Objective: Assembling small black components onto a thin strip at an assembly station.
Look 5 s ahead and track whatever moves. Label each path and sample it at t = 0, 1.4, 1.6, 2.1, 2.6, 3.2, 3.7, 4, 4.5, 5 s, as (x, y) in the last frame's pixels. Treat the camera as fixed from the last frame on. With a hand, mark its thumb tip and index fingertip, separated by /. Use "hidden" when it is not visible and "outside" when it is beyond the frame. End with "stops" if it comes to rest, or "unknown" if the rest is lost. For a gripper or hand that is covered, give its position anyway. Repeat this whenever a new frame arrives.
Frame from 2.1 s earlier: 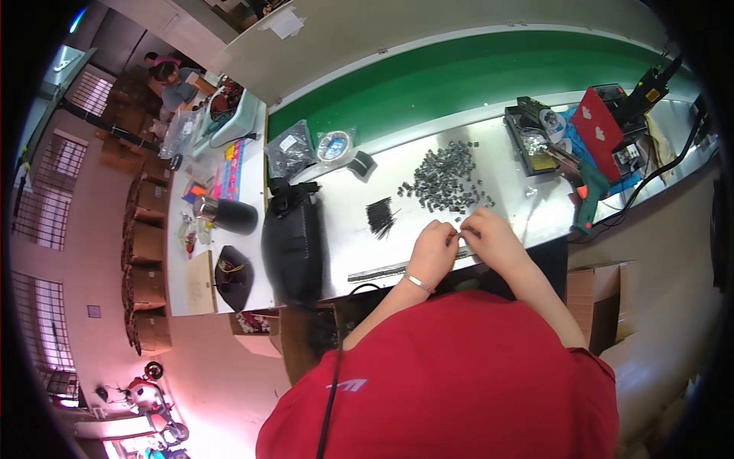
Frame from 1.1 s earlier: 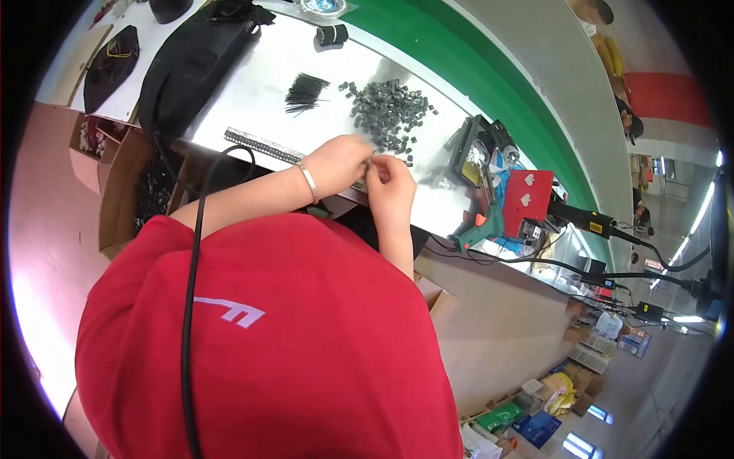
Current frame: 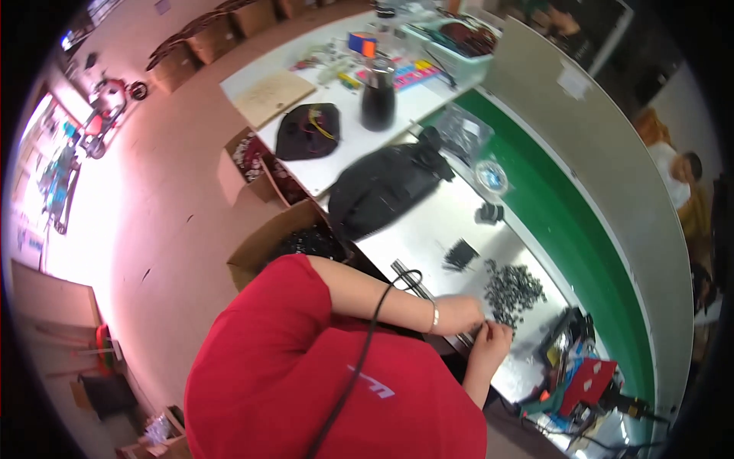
left hand: (469, 329)/(466, 326) (491, 328)/(490, 328) (494, 329)/(492, 329) (491, 328)/(490, 326) (480, 327)/(481, 327) (475, 335)/(476, 331) (474, 331)/(477, 327) (472, 328)/(473, 324) (472, 331)/(473, 328) (474, 333)/(478, 329)

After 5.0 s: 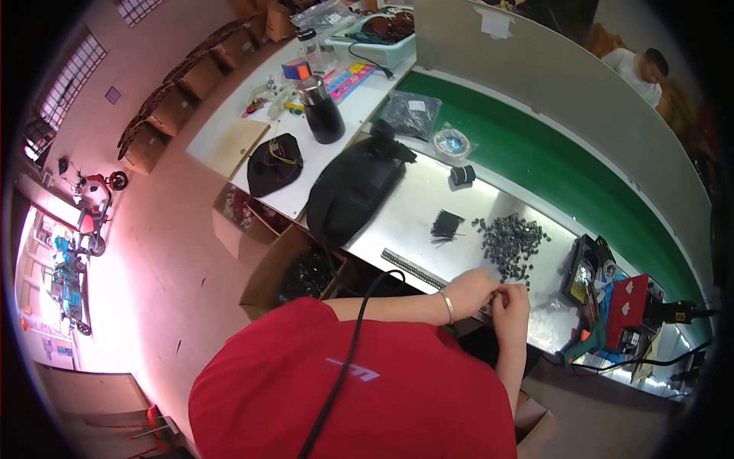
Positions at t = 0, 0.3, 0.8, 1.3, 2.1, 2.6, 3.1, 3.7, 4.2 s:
stack of small black components: hidden hidden (486, 291) (481, 290) (482, 311) (481, 308) (482, 310) (485, 310) hidden
left hand: (488, 297)/(491, 291) (487, 296)/(490, 293) (482, 293)/(482, 289) (475, 292)/(477, 286) (477, 313)/(481, 309) (474, 310)/(480, 304) (477, 313)/(481, 308) (476, 310)/(481, 307) (494, 331)/(518, 286)
right hand: (499, 295)/(498, 290) (500, 295)/(499, 288) (493, 297)/(493, 291) (489, 295)/(489, 291) (492, 318)/(494, 313) (490, 317)/(492, 311) (491, 316)/(491, 311) (492, 316)/(491, 315) (525, 331)/(548, 310)

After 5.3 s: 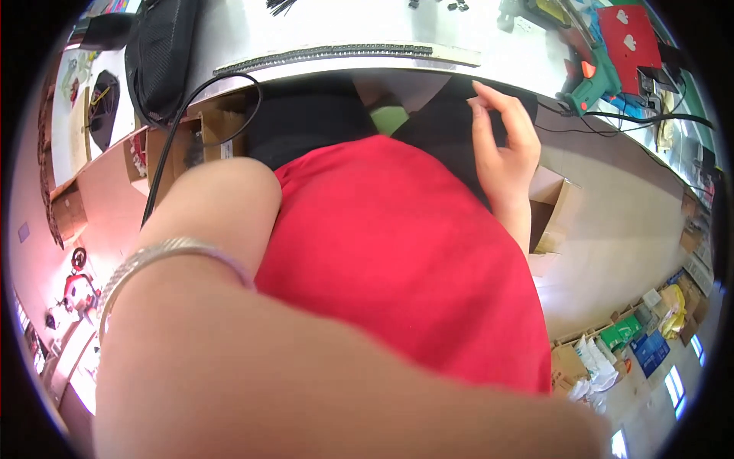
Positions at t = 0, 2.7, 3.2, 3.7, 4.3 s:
right hand: (477, 107)/(475, 84) (428, 117)/(414, 91) (460, 112)/(450, 88) (468, 45)/(469, 26) (443, 28)/(445, 19)

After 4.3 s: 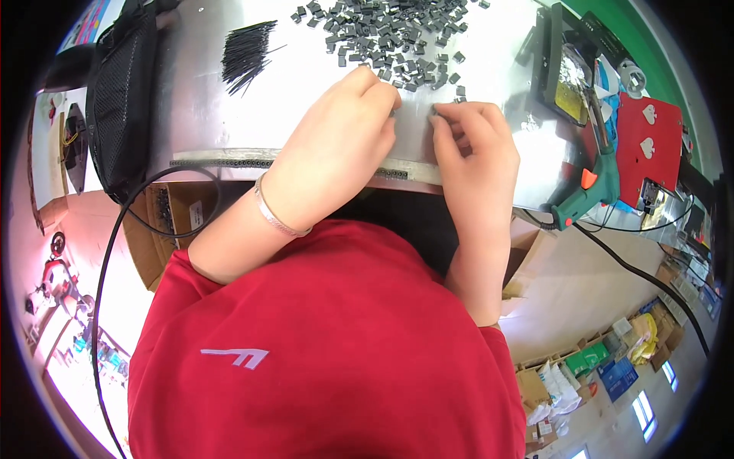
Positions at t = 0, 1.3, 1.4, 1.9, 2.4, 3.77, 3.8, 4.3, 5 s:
stack of small black components: hidden (406, 128) (407, 130) (411, 133) (415, 130) (424, 133) (425, 134) hidden hidden
left hand: (383, 122)/(390, 109) (397, 134)/(404, 118) (399, 135)/(406, 120) (405, 138)/(404, 130) (405, 141)/(411, 129) (410, 142)/(406, 138) (410, 143)/(409, 136) stops
right hand: (438, 123)/(444, 110) (427, 138)/(426, 95) (427, 141)/(427, 96) (460, 108)/(475, 100) (430, 142)/(436, 114) (447, 141)/(443, 117) (443, 143)/(439, 112) (445, 113)/(455, 95) (429, 149)/(429, 132)

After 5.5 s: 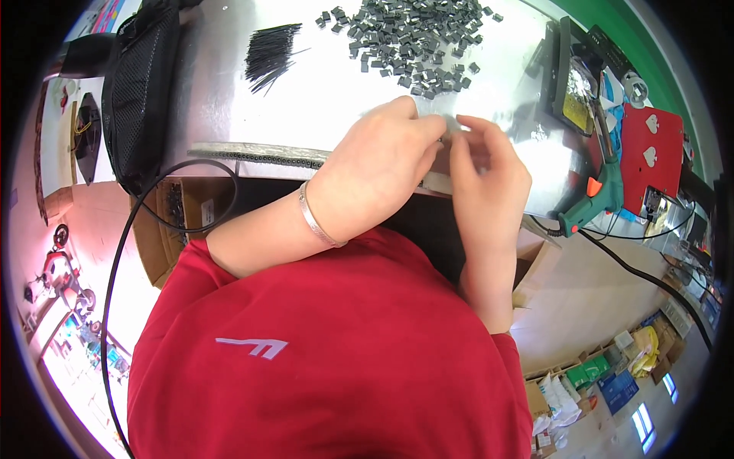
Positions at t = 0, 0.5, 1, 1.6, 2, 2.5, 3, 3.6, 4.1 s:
stack of small black components: (443, 139) (441, 140) (445, 144) (448, 144) (449, 144) (440, 143) (433, 142) (446, 183) (434, 182)
left hand: (430, 147)/(433, 137) (430, 148)/(434, 138) (433, 152)/(440, 138) (438, 151)/(435, 146) (437, 149)/(435, 144) (427, 148)/(432, 135) (425, 148)/(425, 138) (426, 180)/(438, 172) (419, 186)/(429, 175)
right hand: (457, 137)/(463, 117) (471, 135)/(468, 121) (454, 156)/(457, 119) (478, 100)/(479, 82) (462, 150)/(459, 130) (457, 152)/(456, 136) (453, 151)/(452, 138) (465, 189)/(464, 178) (455, 191)/(456, 180)

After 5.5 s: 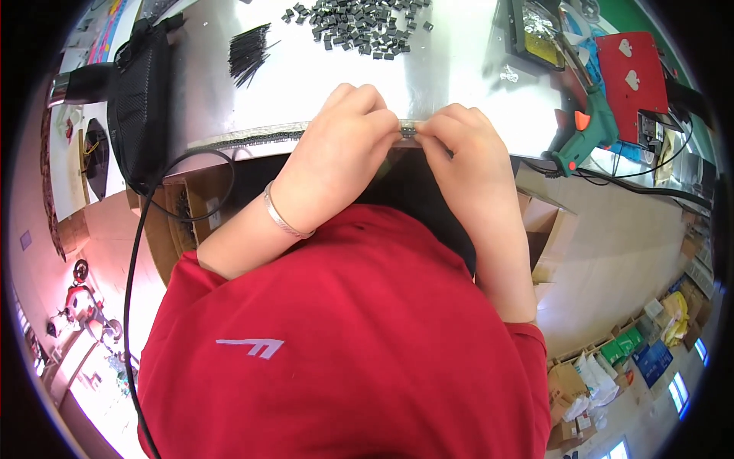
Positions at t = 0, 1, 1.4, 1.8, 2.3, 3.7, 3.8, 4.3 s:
left hand: (388, 136)/(385, 134) (457, 153)/(455, 69) (386, 78)/(378, 55) (380, 75)/(378, 62) (367, 80)/(367, 73) (363, 95)/(358, 92) (364, 96)/(361, 92) (370, 99)/(366, 94)
right hand: (429, 136)/(428, 129) (490, 109)/(492, 79) (436, 74)/(426, 60) (410, 78)/(405, 67) (419, 90)/(414, 80) (389, 74)/(390, 66) (388, 82)/(388, 75) (418, 79)/(413, 65)

